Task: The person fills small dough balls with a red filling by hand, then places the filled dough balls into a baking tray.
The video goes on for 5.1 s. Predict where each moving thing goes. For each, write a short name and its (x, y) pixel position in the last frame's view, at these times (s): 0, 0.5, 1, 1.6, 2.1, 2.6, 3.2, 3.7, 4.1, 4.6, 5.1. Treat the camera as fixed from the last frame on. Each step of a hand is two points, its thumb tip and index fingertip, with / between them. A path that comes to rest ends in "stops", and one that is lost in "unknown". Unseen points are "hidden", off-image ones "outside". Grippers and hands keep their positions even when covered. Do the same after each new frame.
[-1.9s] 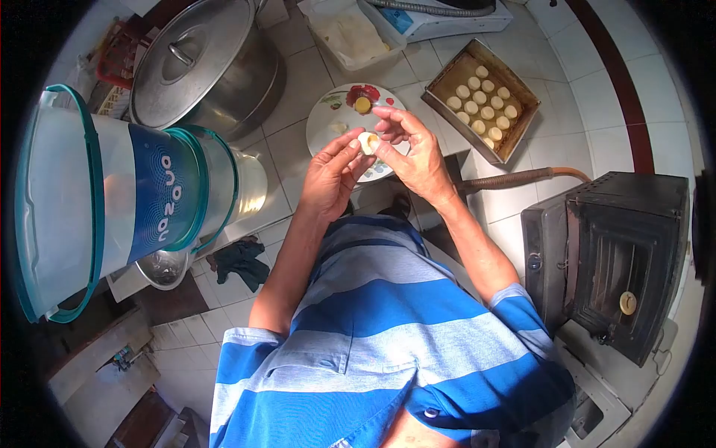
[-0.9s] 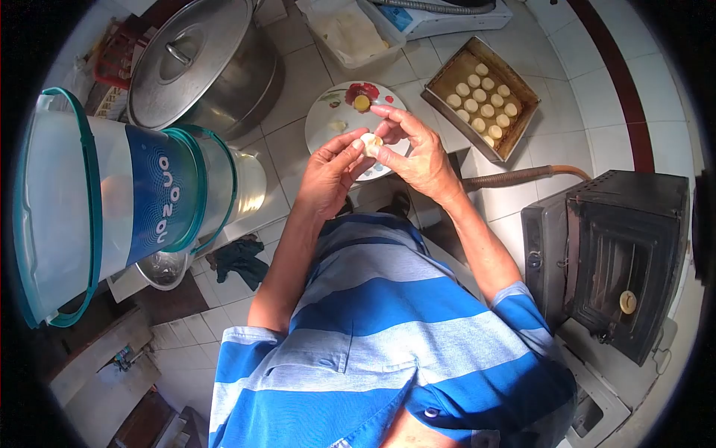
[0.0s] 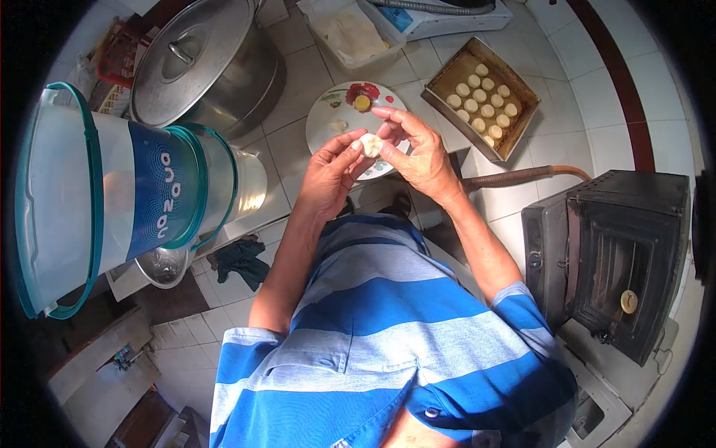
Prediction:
round filled white dough ball: (371, 144) (374, 147) (372, 145) (372, 146) (371, 149) (366, 155) (370, 160) (369, 156) (373, 163) (371, 156) (372, 149)
left hand: (355, 143)/(364, 131) (356, 144)/(369, 134) (359, 143)/(371, 132) (354, 142)/(366, 132) (361, 147)/(374, 136) (366, 157)/(366, 135) (367, 153)/(372, 137) (357, 148)/(367, 141) (366, 151)/(366, 139) (356, 148)/(368, 143) (355, 147)/(368, 140)
right hand: (377, 148)/(374, 110) (378, 150)/(378, 111) (376, 149)/(380, 114) (376, 147)/(378, 137) (376, 153)/(378, 138) (373, 168)/(372, 133) (373, 178)/(375, 135) (377, 170)/(375, 143) (373, 179)/(371, 130) (377, 169)/(374, 139) (378, 157)/(380, 125)

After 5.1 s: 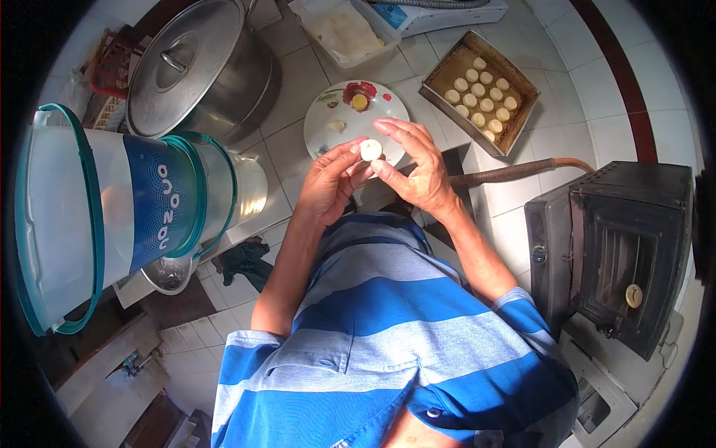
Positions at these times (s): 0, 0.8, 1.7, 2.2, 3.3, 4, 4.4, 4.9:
round filled white dough ball: (370, 150) (367, 144) (371, 147) (371, 156) (486, 58) (507, 51) (483, 55) (434, 87)
left hand: (353, 149)/(366, 140) (356, 147)/(363, 136) (358, 149)/(365, 137) (364, 155)/(361, 139) (306, 168)/(313, 158) (316, 158)/(322, 150) (319, 157)/(327, 150) (311, 161)/(321, 153)
right hand: (376, 159)/(377, 126) (376, 151)/(379, 137) (380, 162)/(378, 126) (376, 170)/(376, 127) (487, 60)/(490, 51) (508, 52)/(511, 43) (484, 56)/(486, 48) (436, 90)/(436, 82)

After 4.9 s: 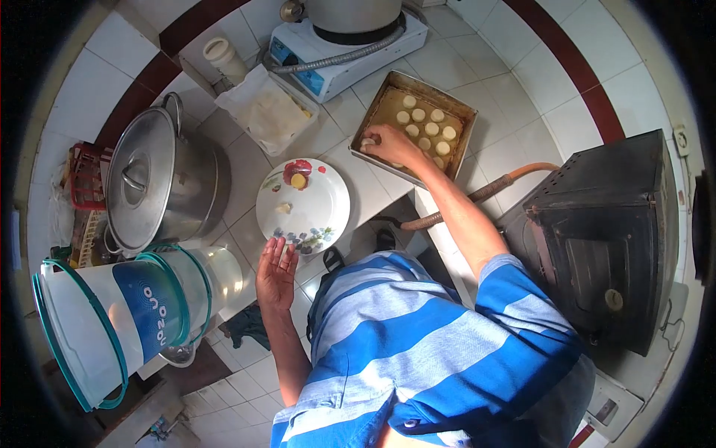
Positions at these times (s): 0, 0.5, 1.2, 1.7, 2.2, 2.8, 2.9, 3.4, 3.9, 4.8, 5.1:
pale dough piece (wrapper): (284, 207) (284, 207) (283, 207) (292, 224) (310, 227) (310, 236) (305, 235) (298, 229) (308, 214) stops
tiny pale dough scrap: hidden hidden hidden hidden hidden hidden (315, 228) (319, 206) (322, 187) stops
left hand: (263, 250)/(273, 239) (261, 245)/(267, 234) (262, 230)/(267, 223) (284, 226)/(291, 221) (304, 226)/(307, 217) (309, 240)/(310, 235) (306, 240)/(307, 235) (291, 236)/(294, 227) (299, 231)/(296, 222) (320, 237)/(306, 215) (316, 235)/(304, 214)
right hand: (365, 149)/(366, 139) (364, 134)/(363, 128) (281, 211)/(277, 200) (287, 232)/(282, 221) (313, 226)/(304, 223) (321, 237)/(314, 234) (321, 227)/(316, 222) (310, 211)/(305, 196) (309, 220)/(305, 208) (326, 224)/(310, 214) (326, 222)/(309, 211)

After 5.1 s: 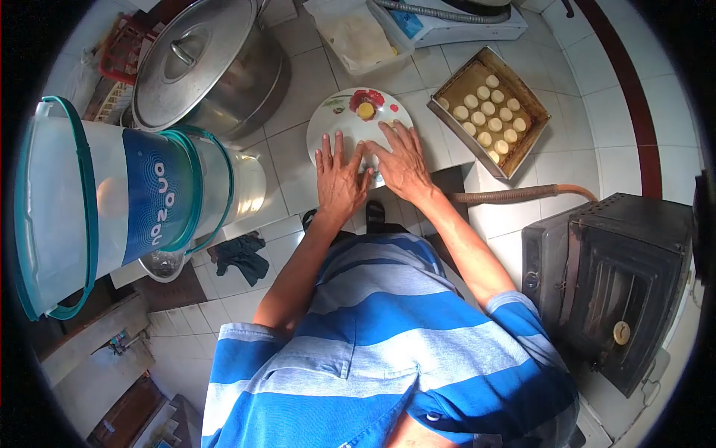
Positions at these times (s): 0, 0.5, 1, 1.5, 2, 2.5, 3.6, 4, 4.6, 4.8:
right hand: (383, 161)/(370, 144) (377, 163)/(364, 144) (369, 170)/(365, 152) (375, 175)/(370, 154) (377, 169)/(372, 150) (378, 163)/(374, 144) (378, 167)/(373, 149) (376, 177)/(370, 157) (377, 169)/(373, 151) (379, 166)/(374, 146)

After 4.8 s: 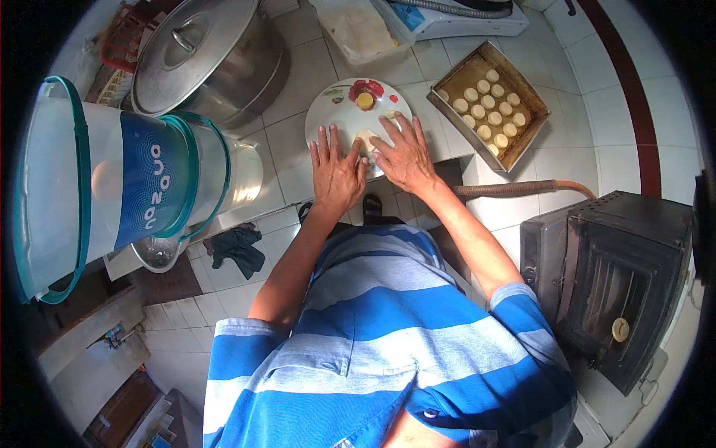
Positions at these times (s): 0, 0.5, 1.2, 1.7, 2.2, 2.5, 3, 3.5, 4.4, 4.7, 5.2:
yellow filling ball: (365, 101) (365, 101) (365, 101) (365, 101) (365, 101) (365, 101) (365, 101) (365, 101) (363, 99) (371, 125) (365, 141)
left hand: (363, 161)/(358, 137) (362, 155)/(356, 128) (367, 165)/(360, 140) (369, 169)/(363, 147) (372, 173)/(368, 149) (368, 170)/(360, 147) (380, 164)/(375, 137) (382, 165)/(377, 137) (361, 163)/(348, 138) (354, 162)/(341, 137) (358, 165)/(347, 142)
right hand: (377, 155)/(373, 136) (372, 151)/(368, 133) (380, 157)/(377, 143) (378, 158)/(374, 140) (380, 163)/(377, 147) (380, 159)/(378, 142) (382, 150)/(381, 135) (391, 137)/(394, 132) (362, 105)/(357, 87) (372, 133)/(367, 114) (365, 148)/(362, 136)

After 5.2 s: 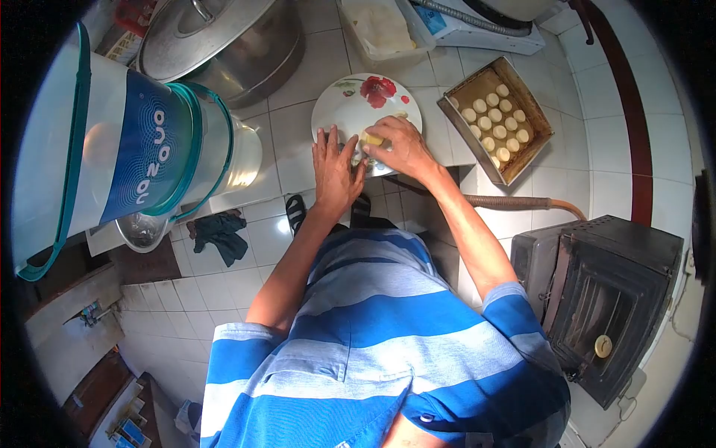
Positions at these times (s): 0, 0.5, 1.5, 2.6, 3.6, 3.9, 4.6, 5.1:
left hand: (363, 162)/(354, 136) (372, 165)/(365, 133) (361, 134)/(358, 125) (364, 137)/(368, 128) (360, 143)/(363, 134) (361, 148)/(366, 136) (374, 149)/(367, 124) (373, 140)/(367, 122)
right hand: (373, 145)/(371, 133) (374, 146)/(373, 132) (375, 124)/(372, 119) (378, 131)/(376, 124) (386, 145)/(375, 133) (383, 147)/(374, 135) (386, 151)/(379, 134) (401, 143)/(398, 126)

